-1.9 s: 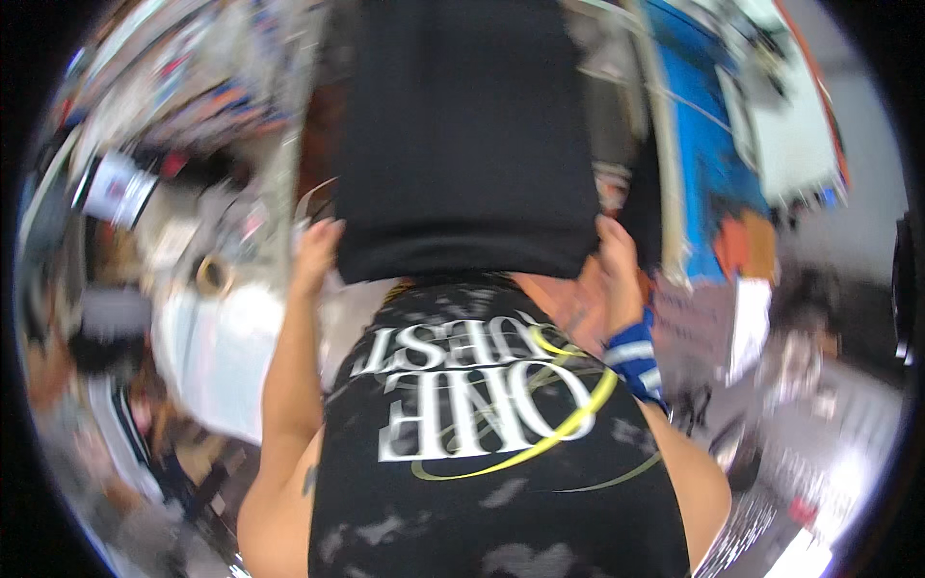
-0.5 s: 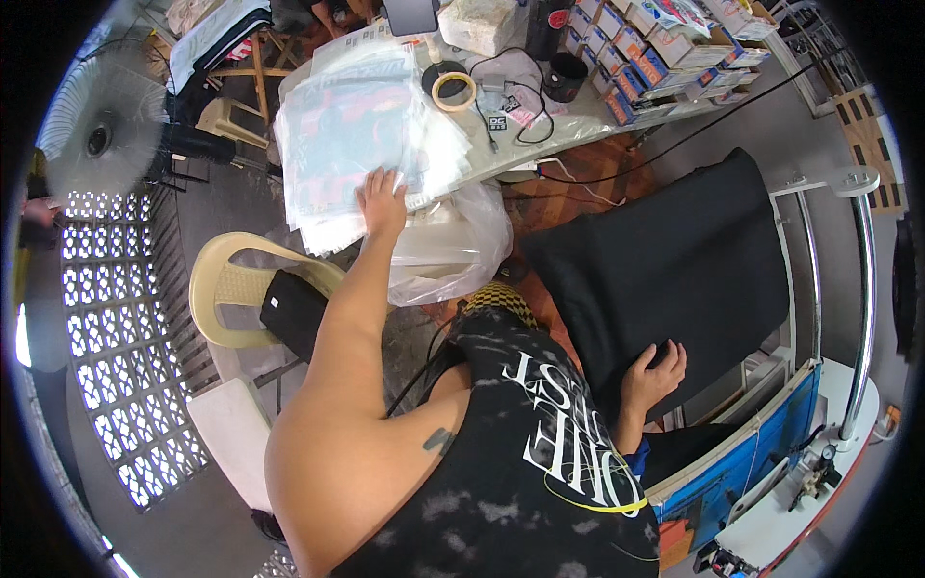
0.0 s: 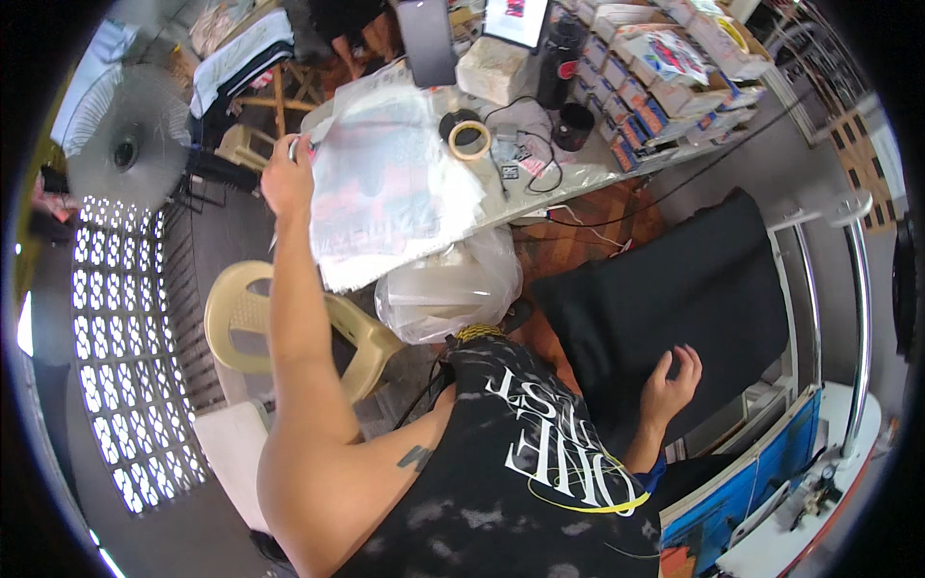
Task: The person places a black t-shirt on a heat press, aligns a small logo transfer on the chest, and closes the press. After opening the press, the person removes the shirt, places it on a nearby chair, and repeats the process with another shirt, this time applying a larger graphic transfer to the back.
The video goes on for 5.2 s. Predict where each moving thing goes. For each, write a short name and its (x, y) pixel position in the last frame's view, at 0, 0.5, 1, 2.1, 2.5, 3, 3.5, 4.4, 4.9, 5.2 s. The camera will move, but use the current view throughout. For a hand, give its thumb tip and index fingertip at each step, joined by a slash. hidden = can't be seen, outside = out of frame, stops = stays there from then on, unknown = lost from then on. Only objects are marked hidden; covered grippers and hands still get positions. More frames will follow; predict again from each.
red car graphic transfer sheet: (376, 173) (614, 243) (675, 318) (712, 338) (708, 336) (682, 328) (690, 316) stops
left hand: (312, 140)/(300, 139) (676, 145)/(655, 116) (612, 248)/(607, 245) (649, 301)/(666, 296) (656, 290)/(668, 293) (612, 229)/(623, 222) (633, 325)/(659, 304) (635, 284)/(659, 268) stops
right hand: (669, 355)/(676, 350) (683, 349)/(677, 326) (674, 418)/(670, 411) (666, 386)/(667, 391) (663, 384)/(665, 384) (638, 437)/(621, 447) (668, 425)/(673, 429) (663, 397)/(686, 395) stops

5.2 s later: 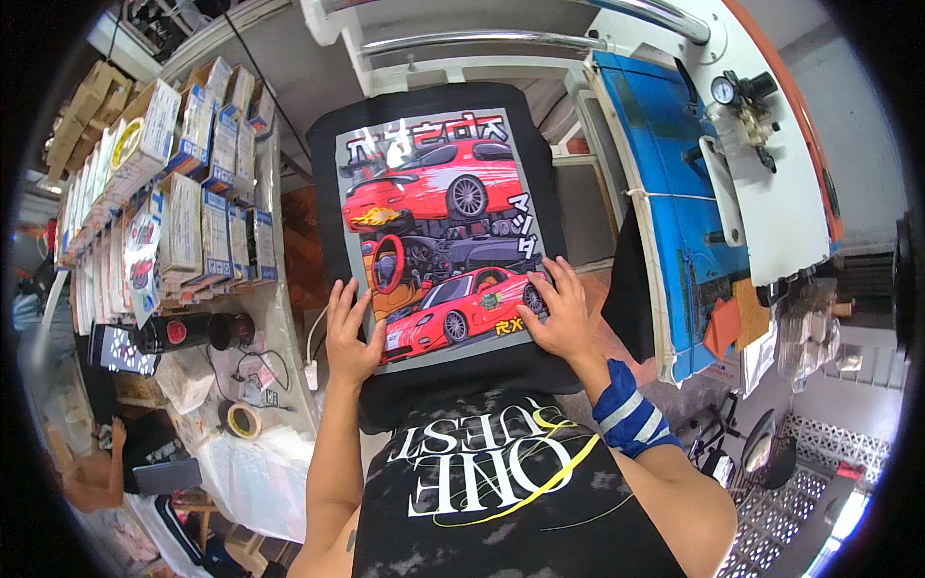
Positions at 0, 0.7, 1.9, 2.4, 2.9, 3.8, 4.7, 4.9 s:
left hand: (379, 324)/(368, 293) (330, 245)/(327, 238) (296, 184)/(293, 159) (298, 178)/(293, 157) (373, 326)/(367, 303) (320, 168)/(345, 175) (290, 179)/(291, 177) (315, 276)/(323, 276)
right hand: (522, 308)/(531, 275) (543, 198)/(548, 194) (558, 117)/(551, 119) (560, 122)/(561, 120) (528, 301)/(536, 274) (536, 133)/(519, 148) (544, 134)/(539, 140) (559, 224)/(558, 235)

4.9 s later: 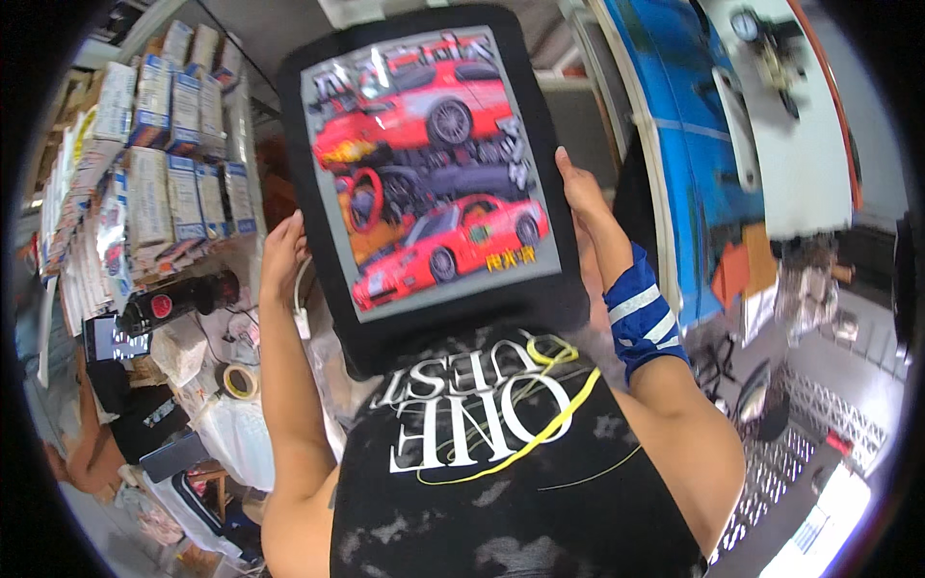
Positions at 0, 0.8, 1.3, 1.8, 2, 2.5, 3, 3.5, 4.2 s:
black t-shirt: (431, 188) (433, 186) (439, 192) (438, 207) (430, 205) (430, 205) (439, 193) stops
left hand: (294, 219)/(303, 217) (306, 282)/(305, 272) (298, 286)/(300, 279) (347, 301)/(342, 287) (380, 311)/(373, 291) (379, 311)/(372, 292) (312, 271)/(318, 264) (297, 296)/(297, 284) (331, 302)/(323, 290)
right hand: (556, 149)/(555, 161) (590, 198)/(585, 185) (587, 197)/(579, 194) (563, 239)/(573, 223) (538, 262)/(545, 244) (537, 264)/(543, 247) (573, 192)/(562, 194) (589, 205)/(588, 189) (579, 217)/(584, 203)

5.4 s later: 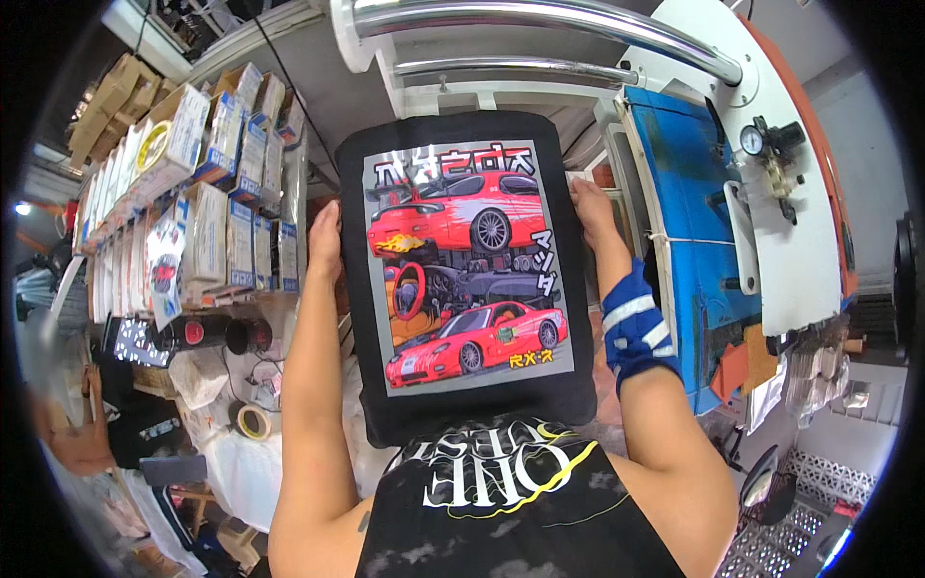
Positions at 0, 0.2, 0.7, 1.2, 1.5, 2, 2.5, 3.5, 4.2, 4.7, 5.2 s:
heat press head with blue plate: (740, 234) (740, 234) (740, 234) (740, 234) (740, 234) (735, 217) (683, 244) (492, 282) (423, 240) stops
black t-shirt with car print and small logo: (639, 340) (639, 340) (639, 340) (639, 340) (639, 340) (639, 340) (639, 340) (639, 340) (683, 309) (709, 439) outside
left hand: (335, 210)/(345, 206) (341, 191)/(357, 192) (314, 194)/(309, 188) (327, 189)/(323, 175) (349, 274)/(343, 281) (407, 362)/(403, 351) (413, 354)/(407, 342) (413, 451)/(415, 451) (609, 351)/(613, 346) (621, 476)/(616, 457) outside
right hand: (575, 187)/(571, 189) (563, 162)/(550, 167) (564, 153)/(561, 151) (577, 154)/(573, 153) (631, 209)/(633, 201) (777, 297)/(772, 301) (712, 319)/(723, 309) (487, 437)/(539, 417) (650, 188)/(659, 172) (756, 277)/(755, 249) unknown

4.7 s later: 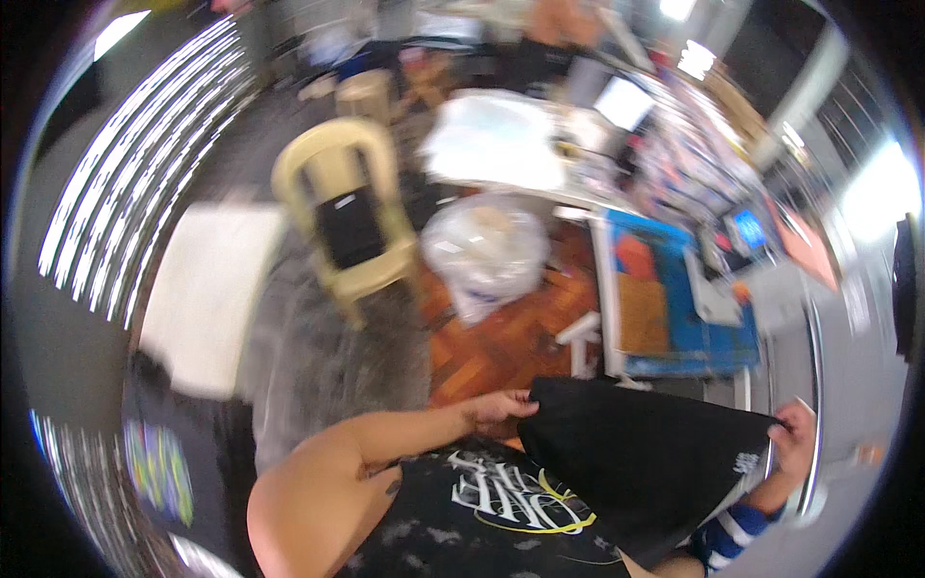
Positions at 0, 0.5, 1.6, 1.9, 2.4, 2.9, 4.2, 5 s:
heat press head with blue plate: (715, 282) (715, 282) (715, 282) (715, 282) (715, 282) (738, 290) (737, 310) (730, 284)
black t-shirt with car print and small logo: (643, 462) (150, 350) (166, 471) (174, 458) (169, 421) stops
right hand: (771, 430)/(781, 423) (130, 66)/(141, 52) (397, 370)/(402, 368) (524, 455)/(533, 455) (458, 407)/(463, 402) (698, 256)/(711, 244) (693, 262)/(703, 278) (688, 253)/(692, 253)

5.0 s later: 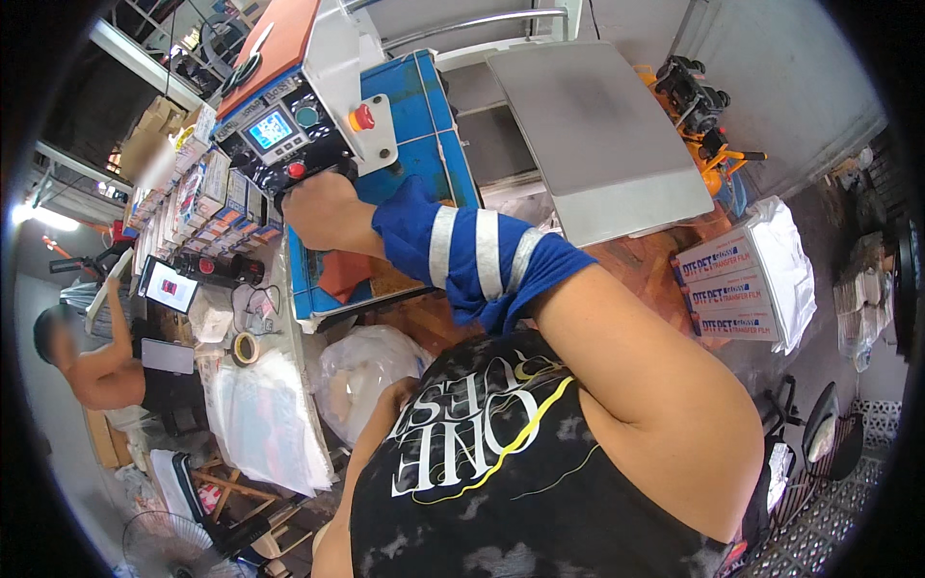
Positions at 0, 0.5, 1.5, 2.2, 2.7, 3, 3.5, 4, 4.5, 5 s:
black t-shirt: (422, 304) (422, 304) (422, 304) (422, 304) (344, 201) (340, 205) (301, 562) outside outside outside
red car graphic transfer sheet: hidden hidden hidden (357, 178) (357, 178) (360, 180) (408, 538) outside outside outside
heat press head with blue plate: (325, 137) (326, 147) (316, 128) (502, 68) (576, 56) stops
left hand: (430, 390)/(429, 383) (498, 346)/(488, 308) (450, 332)/(454, 302) (324, 297)/(342, 296) (318, 324)/(322, 328) (289, 303)/(295, 303) (333, 573)/(309, 555) outside (550, 575)/outside (439, 514)/(451, 511)
right hand: (309, 225)/(306, 216) (306, 225)/(305, 216) (320, 218)/(333, 199) (542, 123)/(577, 125) (529, 218)/(536, 233) (514, 249)/(511, 257) (123, 166)/(122, 158) outside (399, 474)/(392, 465) (609, 325)/(620, 320)

